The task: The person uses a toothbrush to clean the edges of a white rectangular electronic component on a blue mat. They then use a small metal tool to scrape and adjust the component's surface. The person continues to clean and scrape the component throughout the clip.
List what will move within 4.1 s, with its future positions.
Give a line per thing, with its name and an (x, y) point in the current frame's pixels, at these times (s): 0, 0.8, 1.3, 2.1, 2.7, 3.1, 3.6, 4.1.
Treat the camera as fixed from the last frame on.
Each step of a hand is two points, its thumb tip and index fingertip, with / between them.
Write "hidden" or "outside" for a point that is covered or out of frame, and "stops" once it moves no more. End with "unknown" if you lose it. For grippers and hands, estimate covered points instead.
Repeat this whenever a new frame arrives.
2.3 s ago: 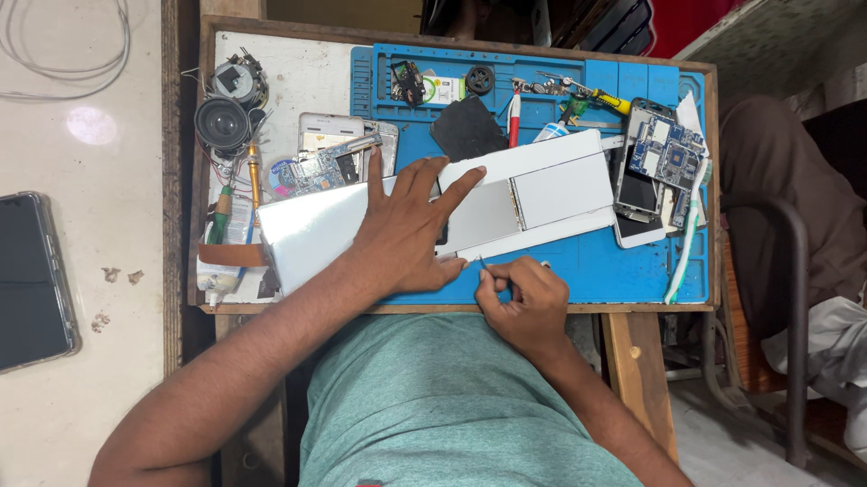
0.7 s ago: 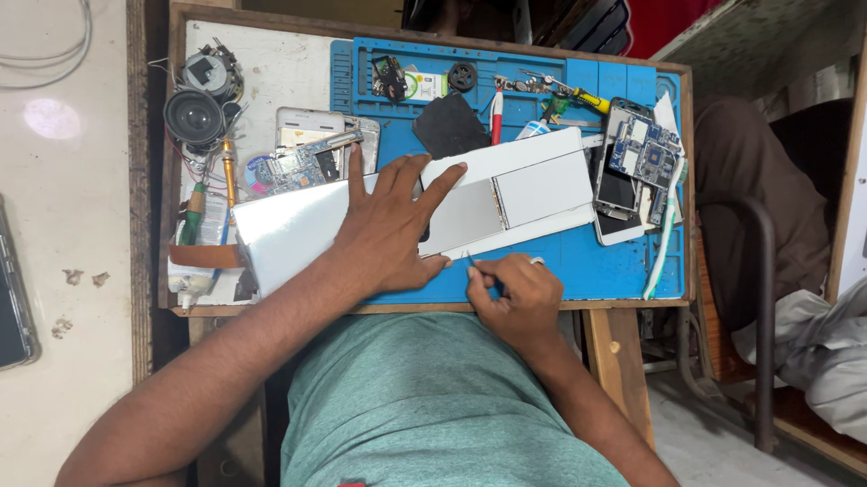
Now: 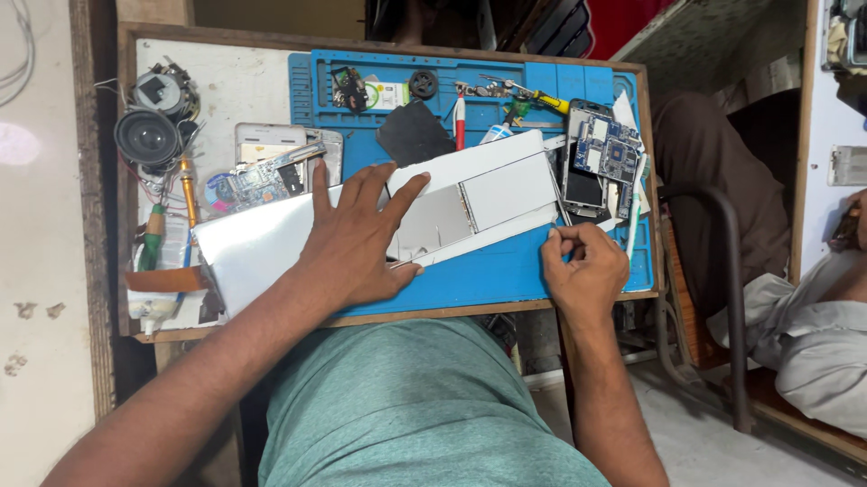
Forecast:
small metal blade tool: (553, 227) (551, 233) (546, 234) (535, 235) (467, 267) (423, 277) stops
left hand: (413, 274)/(419, 177) (432, 263)/(422, 261) (435, 267)/(427, 262) (400, 247)/(380, 150) (403, 287)/(405, 182) (396, 290)/(410, 184) stops
right hand: (552, 232)/(558, 234) (550, 240)/(557, 236) (548, 240)/(554, 236) (538, 245)/(544, 235) (470, 278)/(469, 258) (431, 285)/(427, 270) (424, 295)/(425, 275) (422, 296)/(424, 277)

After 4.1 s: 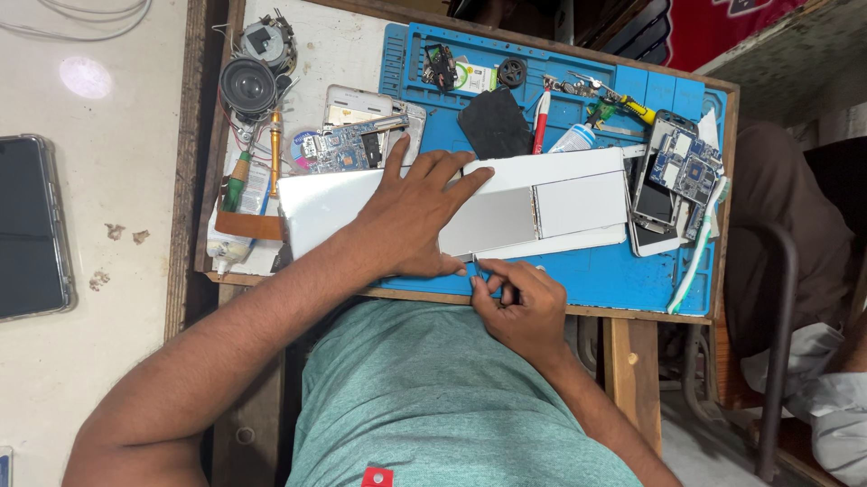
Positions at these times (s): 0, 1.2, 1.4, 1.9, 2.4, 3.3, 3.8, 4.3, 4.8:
small metal blade tool: (475, 262) (479, 266) (483, 267) (506, 263) (530, 265) (614, 252) (627, 249) (580, 267) (564, 259)
right hand: (475, 282)/(482, 264) (479, 277)/(484, 274) (484, 277)/(489, 276) (507, 272)/(510, 271) (532, 272)/(536, 270) (611, 261)/(617, 259) (622, 255)/(625, 249) (584, 270)/(589, 263) (560, 268)/(565, 262)

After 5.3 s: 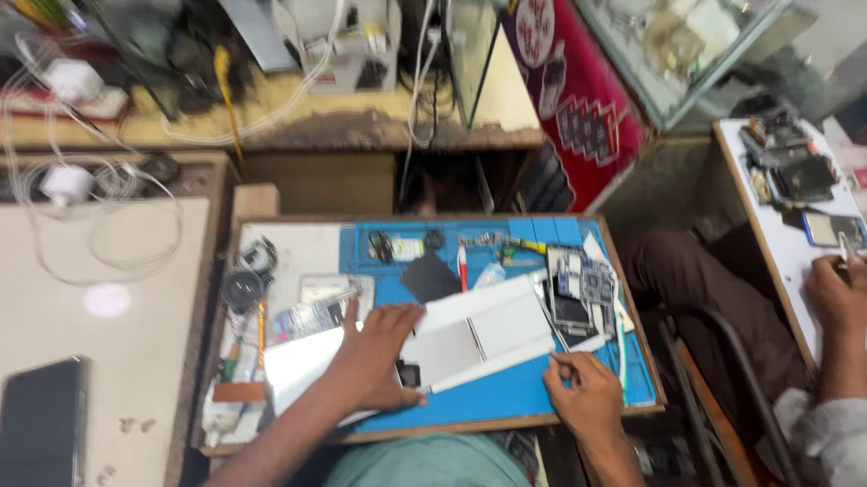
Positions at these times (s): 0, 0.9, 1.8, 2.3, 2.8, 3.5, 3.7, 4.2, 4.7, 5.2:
white and silver opened display panel: (423, 350) (437, 346) (430, 347) (416, 328) (397, 332) (433, 350) (428, 346) (434, 363) stops
small metal blade tool: (553, 357) (489, 393) (467, 390) (472, 394) (475, 389) (499, 369) (496, 364) (521, 336) (446, 321) (447, 320)
left hand: (420, 406)/(417, 307) (466, 402)/(472, 367) (463, 401)/(463, 394) (438, 390)/(439, 377) (412, 398)/(399, 386) (453, 402)/(429, 299) (446, 399)/(424, 298) (443, 414)/(427, 315) (448, 417)/(424, 315) (447, 417)/(421, 320)
right hand: (549, 362)/(555, 353) (492, 400)/(495, 390) (475, 406)/(476, 388) (477, 409)/(479, 400) (485, 407)/(483, 399) (505, 382)/(500, 375) (503, 377)/(497, 368) (527, 353)/(528, 337) (451, 331)/(454, 322) (450, 329)/(454, 326)

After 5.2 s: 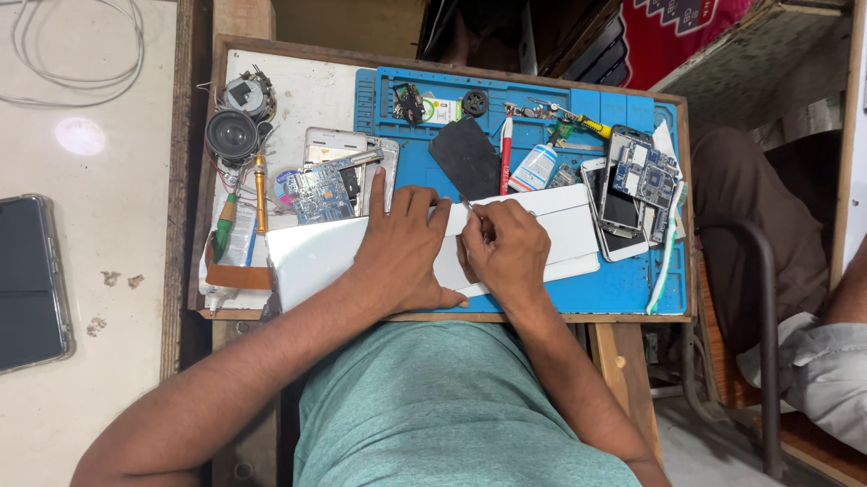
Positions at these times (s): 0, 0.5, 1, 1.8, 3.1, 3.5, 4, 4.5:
small metal blade tool: (467, 206) (535, 197) (474, 207) (484, 199) (571, 235) (577, 222) (567, 215) (564, 214)
left hand: (457, 307)/(437, 202) (458, 307)/(439, 203) (458, 303)/(440, 201) (453, 298)/(438, 193) (450, 300)/(436, 184) (445, 303)/(431, 187) stops
right hand: (470, 216)/(475, 213) (534, 205)/(538, 205) (478, 220)/(483, 213) (484, 211)/(488, 203) (576, 238)/(586, 234) (582, 231)/(588, 230) (572, 232)/(579, 226) (566, 236)/(570, 225)

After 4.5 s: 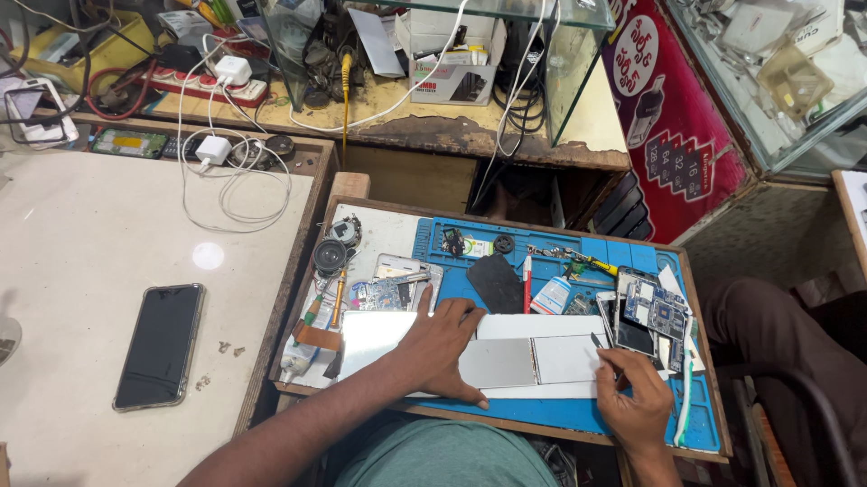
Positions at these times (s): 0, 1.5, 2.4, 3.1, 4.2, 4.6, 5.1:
small metal blade tool: (596, 342) (598, 345) (595, 340) (596, 341) (601, 338) (612, 339) (615, 344)
left hand: (481, 411)/(473, 311) (481, 409)/(474, 309) (484, 411)/(475, 310) (482, 410)/(476, 312) (486, 412)/(477, 312) (490, 406)/(487, 308) (489, 405)/(490, 306)
right hand: (600, 363)/(602, 353) (593, 360)/(598, 357) (591, 358)/(596, 350) (592, 360)/(596, 353) (606, 360)/(604, 347) (617, 353)/(619, 337) (618, 351)/(619, 341)

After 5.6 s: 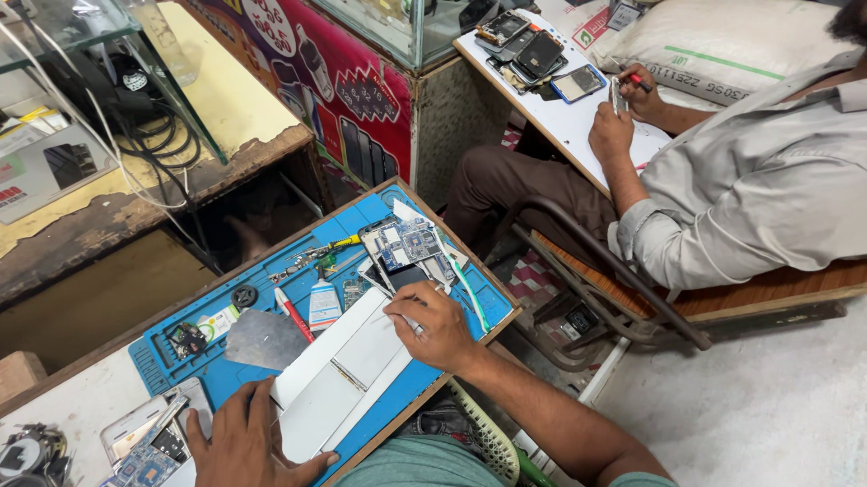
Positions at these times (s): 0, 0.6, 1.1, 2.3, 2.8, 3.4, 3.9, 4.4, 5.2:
small metal blade tool: (389, 314) (388, 310) (301, 366) (313, 348) (309, 355) (298, 363) (287, 378) stops
left hand: (325, 461)/(264, 376) (334, 458)/(267, 376) (334, 460)/(261, 382) (339, 460)/(269, 382) stops
right hand: (394, 317)/(388, 310) (394, 313)/(388, 303) (316, 376)/(309, 364) (316, 356)/(321, 351) (319, 359)/(324, 359) (305, 368)/(311, 365) (293, 384)/(301, 378) (300, 380)/(308, 377) (299, 381)/(305, 378)

